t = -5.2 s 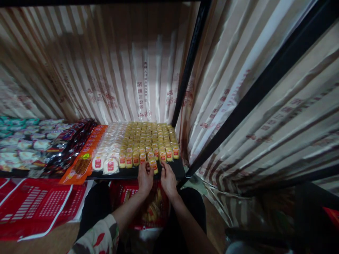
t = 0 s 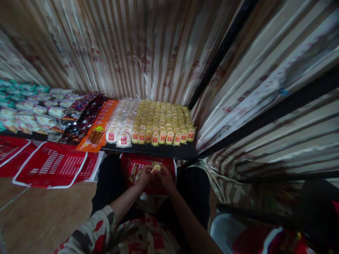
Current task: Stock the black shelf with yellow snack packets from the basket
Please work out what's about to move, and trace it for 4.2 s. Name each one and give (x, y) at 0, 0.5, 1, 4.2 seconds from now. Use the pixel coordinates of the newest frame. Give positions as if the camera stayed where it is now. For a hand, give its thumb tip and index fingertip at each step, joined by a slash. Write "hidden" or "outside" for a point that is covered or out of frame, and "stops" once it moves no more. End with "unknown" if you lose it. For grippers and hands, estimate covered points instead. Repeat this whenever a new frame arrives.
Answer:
yellow snack packet with red label: (156, 169) (165, 166) (182, 151) (185, 137)
right hand: (156, 170)/(156, 167) (167, 167)/(167, 159) (183, 161)/(187, 151) unknown

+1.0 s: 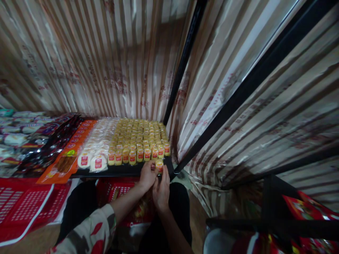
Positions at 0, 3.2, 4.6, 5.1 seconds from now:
yellow snack packet with red label: (159, 166) (161, 152) stops
left hand: (156, 169)/(157, 165) (166, 162)/(170, 156) unknown

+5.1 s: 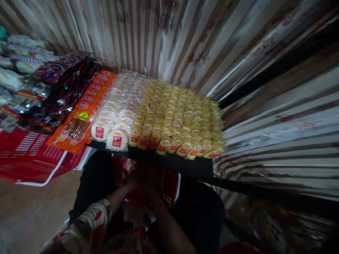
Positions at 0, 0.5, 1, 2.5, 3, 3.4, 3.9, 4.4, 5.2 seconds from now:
yellow snack packet with red label: hidden hidden (156, 185) (227, 161) (224, 159) (219, 157) (223, 157) (222, 157) (226, 154)

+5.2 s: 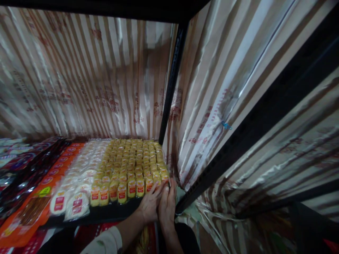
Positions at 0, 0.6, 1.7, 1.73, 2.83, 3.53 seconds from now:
left hand: (166, 207)/(172, 191) (168, 204)/(171, 188) (166, 202)/(169, 188) (166, 202)/(169, 188) (164, 197)/(171, 185) (167, 194)/(171, 182)
right hand: (166, 187)/(170, 178) (165, 177)/(167, 171) unknown

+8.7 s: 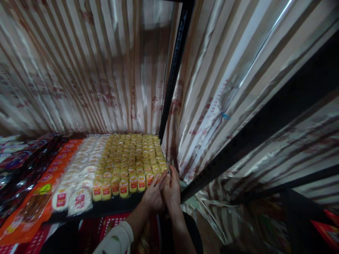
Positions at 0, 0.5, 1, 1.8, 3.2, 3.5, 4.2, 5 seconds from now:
left hand: (167, 196)/(173, 183) (168, 198)/(174, 185) (155, 176)/(160, 171) (155, 144)/(157, 143) (158, 143)/(159, 143) (161, 141)/(161, 141) (169, 161)/(170, 160) (168, 169)/(169, 166)
right hand: (169, 175)/(170, 165) (168, 178)/(168, 169) (164, 184)/(164, 174) (164, 182)/(163, 174) (162, 182)/(164, 173) (162, 181)/(164, 172) (162, 181)/(163, 172) (164, 183)/(164, 174)

